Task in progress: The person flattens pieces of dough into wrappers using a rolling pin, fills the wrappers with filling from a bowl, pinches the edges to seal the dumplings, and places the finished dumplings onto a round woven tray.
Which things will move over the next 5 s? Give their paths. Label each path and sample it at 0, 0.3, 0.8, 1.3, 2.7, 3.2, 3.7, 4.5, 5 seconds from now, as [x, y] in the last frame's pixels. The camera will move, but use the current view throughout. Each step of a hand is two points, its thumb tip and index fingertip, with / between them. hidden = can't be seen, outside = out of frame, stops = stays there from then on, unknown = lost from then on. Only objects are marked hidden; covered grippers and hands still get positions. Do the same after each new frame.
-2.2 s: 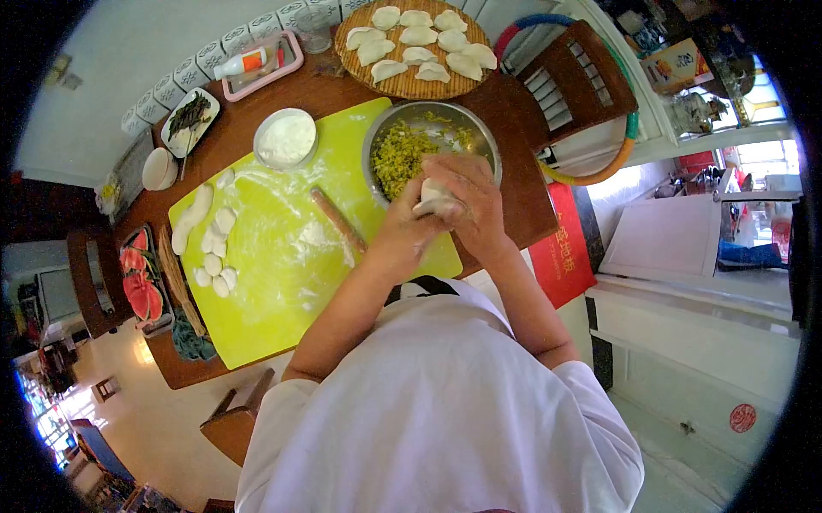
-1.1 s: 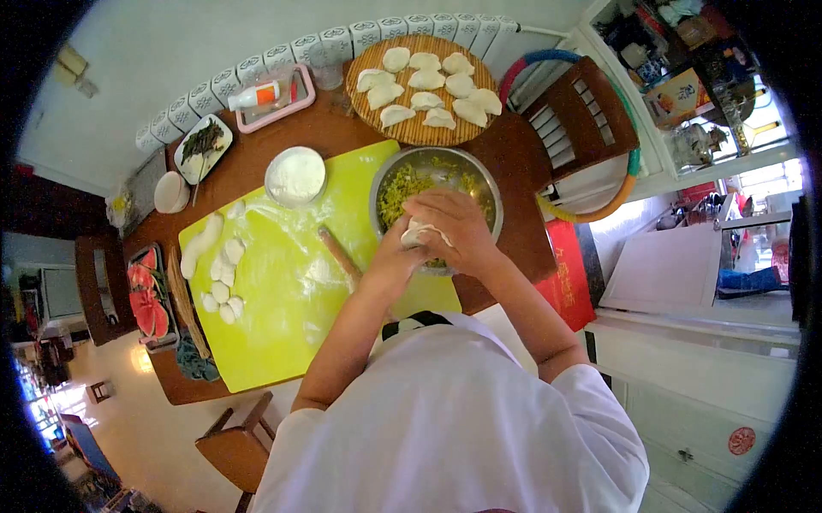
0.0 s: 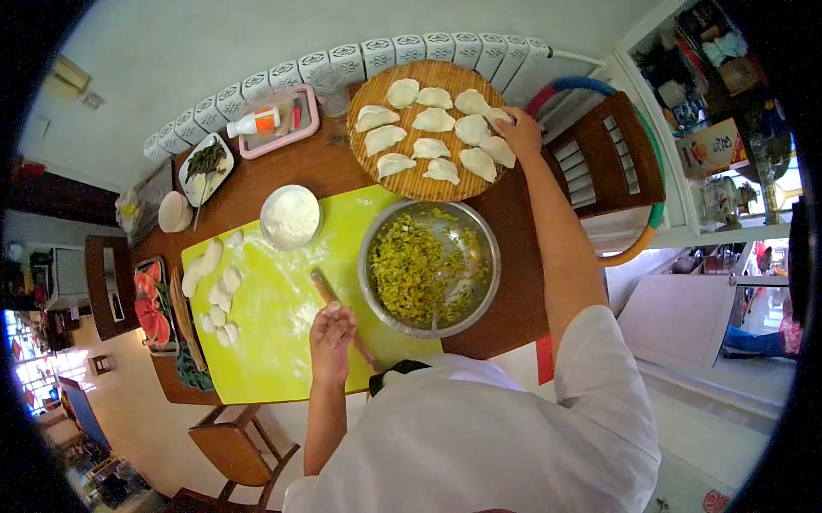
white dumpling: [498, 118] [472, 108] [472, 108] [472, 108] [472, 108] [472, 108] hidden hidden hidden
wooden rolling pin: [344, 322] [344, 322] [340, 328] [341, 321] [340, 346] [340, 320] [340, 334] [343, 356] [341, 353]
dough piece / round wrapper: [231, 332] [231, 332] [231, 332] [258, 336] [282, 334] [289, 342] [289, 346] [278, 358] [266, 362]
dough piece / round wrapper: [222, 337] [222, 337] [222, 337] [257, 336] [222, 343] stops
left hand: [343, 321]/[337, 306] [337, 324]/[335, 309] [247, 342]/[230, 335] [271, 339]/[250, 334] [298, 334]/[291, 324] [299, 331]/[298, 325] [305, 329]/[305, 322] [295, 346]/[292, 339] [293, 348]/[286, 339]
right hand: [494, 122]/[502, 111] [502, 113]/[515, 100] [339, 357]/[333, 334] [346, 343]/[336, 320] [333, 360]/[319, 346] [307, 302]/[314, 278] [309, 320]/[320, 296] [325, 359]/[333, 333] [321, 353]/[329, 328]

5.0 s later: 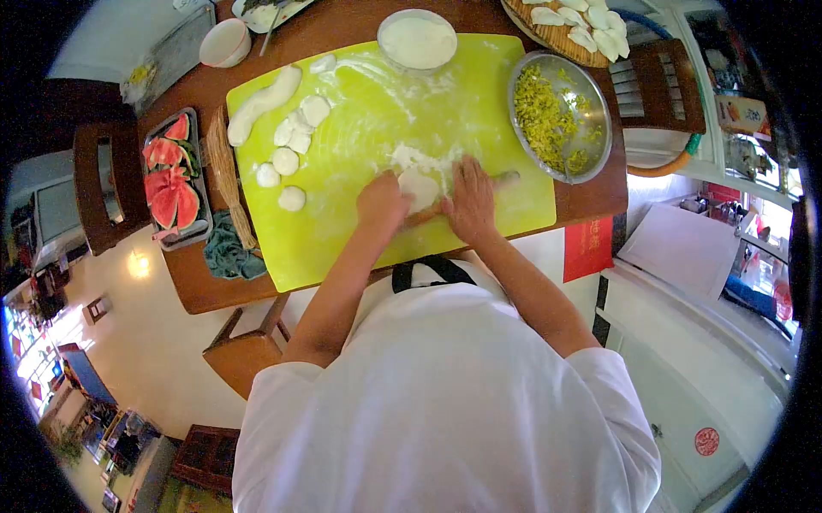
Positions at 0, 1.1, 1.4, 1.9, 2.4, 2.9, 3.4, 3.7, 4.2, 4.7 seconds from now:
wooden rolling pin: [456, 201] [455, 186] [458, 154] [458, 167] [460, 166] [460, 169] [457, 175] [461, 212] [466, 199] [469, 174]
dough piece / round wrapper: [417, 189] [323, 243] stops
dough piece / round wrapper: [292, 198] [421, 157] [430, 147] [432, 157] [433, 160] [432, 166] [423, 162] [329, 197] stops
dough piece / dumpling wrapper: [313, 109] [313, 109] [313, 109] [313, 109] [313, 109] [313, 109] [313, 109] [313, 109] [451, 126] [449, 167]
left hand: [405, 192]/[393, 182] [419, 161]/[419, 146] [420, 149]/[422, 139] [418, 158]/[415, 149] [418, 161]/[411, 154] [425, 166]/[413, 147] [412, 178]/[400, 163] [318, 158]/[311, 149] [446, 131]/[447, 118] [443, 168]/[444, 157]
right hand: [442, 196]/[460, 163] [445, 184]/[459, 152] [438, 126]/[461, 100] [439, 144]/[459, 115] [440, 146]/[462, 116] [439, 153]/[461, 124] [443, 163]/[462, 132] [464, 227]/[469, 197] [459, 206]/[473, 189] [461, 143]/[482, 119]

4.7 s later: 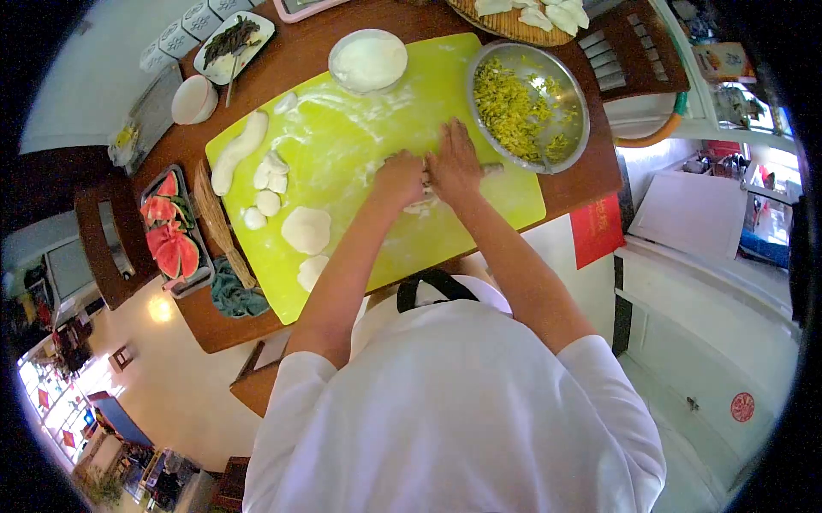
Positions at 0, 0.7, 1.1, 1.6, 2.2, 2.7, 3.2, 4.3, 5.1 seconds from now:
wooden rolling pin: [444, 183] [445, 209] [440, 197] [438, 198] [439, 219] [498, 239] [448, 173] [536, 163] [536, 163]
dough piece / dumpling wrapper: [425, 180] [416, 193] [418, 189] [416, 193] [411, 200] [412, 203] [408, 202] [436, 184] [475, 138]
metal spoon: hidden hidden hidden hidden hidden hidden hidden [556, 130] [539, 120]
left hand: [418, 183]/[418, 172] [408, 182]/[403, 170] [406, 180]/[400, 173] [404, 183]/[399, 175] [405, 180]/[392, 157] [443, 213]/[436, 165] [381, 203]/[372, 193] [412, 195]/[415, 159] [453, 124]/[464, 110]
right hand: [431, 155]/[446, 126] [442, 197]/[458, 164] [429, 169]/[447, 138] [427, 176]/[447, 143] [438, 207]/[449, 177] [511, 240]/[516, 229] [460, 184]/[470, 170] [569, 109]/[560, 107] [556, 109]/[541, 109]

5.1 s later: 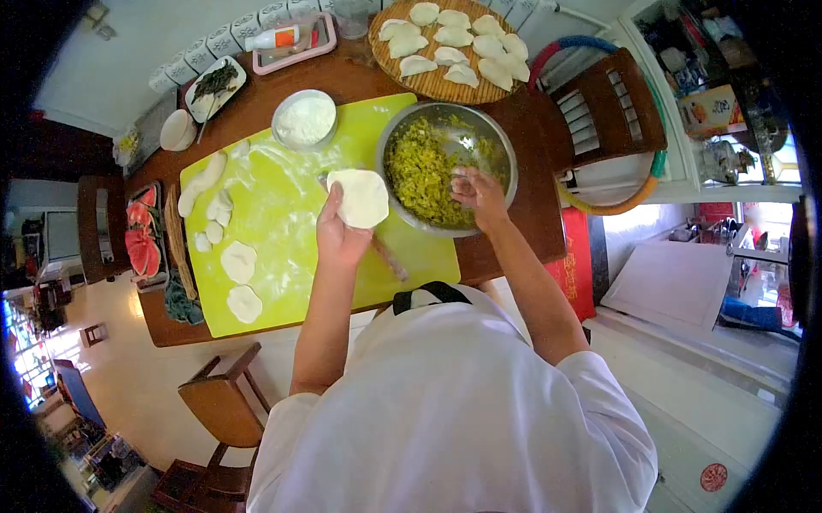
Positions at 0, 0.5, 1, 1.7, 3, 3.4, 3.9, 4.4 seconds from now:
dough piece / dumpling wrapper: [358, 199] [407, 162] [430, 158] [376, 180] [424, 167] [423, 170] [419, 175] [442, 183]
metal spoon: [452, 182] [462, 153] [455, 178] [457, 187] [456, 165] [452, 169] [461, 196] hidden
left hand: [333, 186]/[352, 173] [390, 149]/[401, 141] [406, 148]/[420, 132] [349, 172]/[364, 152] [394, 150]/[416, 135] [393, 152]/[415, 138] [389, 157]/[409, 144] [420, 158]/[437, 151]
right hand: [469, 170]/[458, 170] [496, 156]/[478, 154] [468, 204]/[457, 185] [474, 178]/[461, 179] [492, 185]/[473, 174] [490, 186]/[471, 180] [467, 227]/[466, 207] [471, 209]/[466, 204]

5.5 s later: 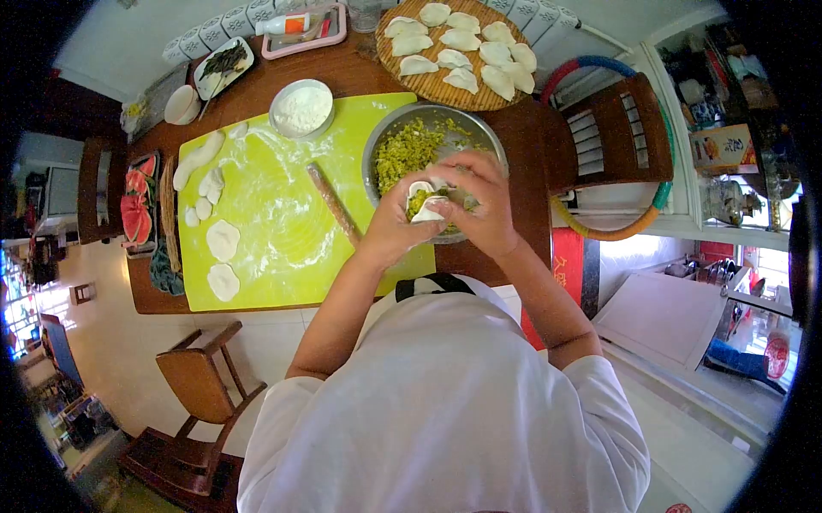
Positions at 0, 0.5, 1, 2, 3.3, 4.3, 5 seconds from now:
dough piece / dumpling wrapper: [425, 203] [430, 203] [436, 200] [432, 200] [456, 178] [439, 208] [435, 209]
left hand: [445, 229]/[439, 179] [445, 224]/[438, 177] [443, 223]/[434, 167] [443, 229]/[438, 168] [465, 206]/[456, 175] [468, 247]/[462, 168] [465, 214]/[452, 161]
right hand: [436, 201]/[438, 180] [439, 212]/[445, 191] [442, 210]/[449, 182] [433, 215]/[460, 138] [482, 163]/[450, 173] [464, 178]/[432, 188] [461, 185]/[434, 194]

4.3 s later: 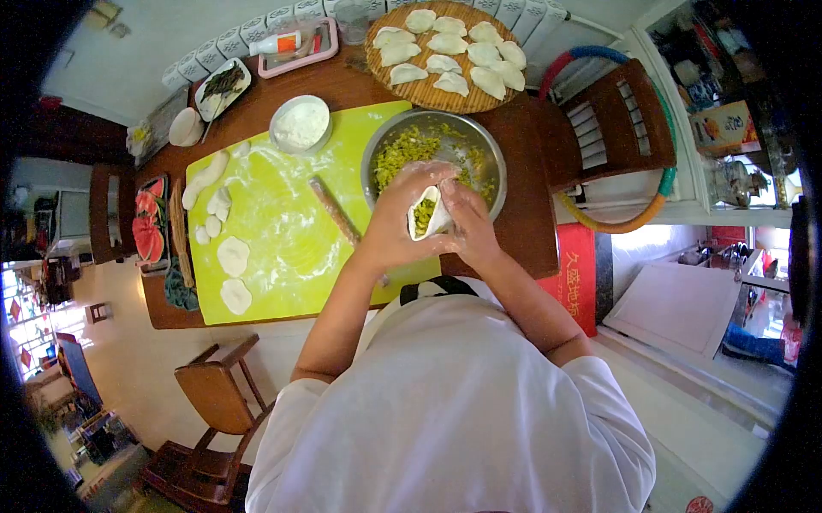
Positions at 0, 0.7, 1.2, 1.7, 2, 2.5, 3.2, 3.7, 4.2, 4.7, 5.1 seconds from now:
dough piece / dumpling wrapper: [429, 213] [425, 214] [429, 206] [432, 206] [428, 202] [417, 199] [420, 205] [420, 203] [401, 224] [401, 216] [339, 195]
left hand: [459, 249]/[449, 172] [454, 216]/[437, 166] [434, 197]/[437, 172] [424, 193]/[433, 168] [439, 204]/[410, 158] [436, 219]/[427, 174] [436, 231]/[425, 176] [423, 224]/[415, 172] [397, 214]/[393, 155] [417, 233]/[419, 182] [352, 204]/[342, 180]
right hand: [451, 181]/[423, 193] [448, 189]/[425, 199] [440, 191]/[433, 201] [444, 186]/[430, 198] [450, 182]/[427, 183] [434, 210]/[429, 188] [423, 222]/[421, 210] [415, 239]/[417, 203] [419, 232]/[433, 177] [409, 226]/[397, 197] [410, 210]/[398, 179]

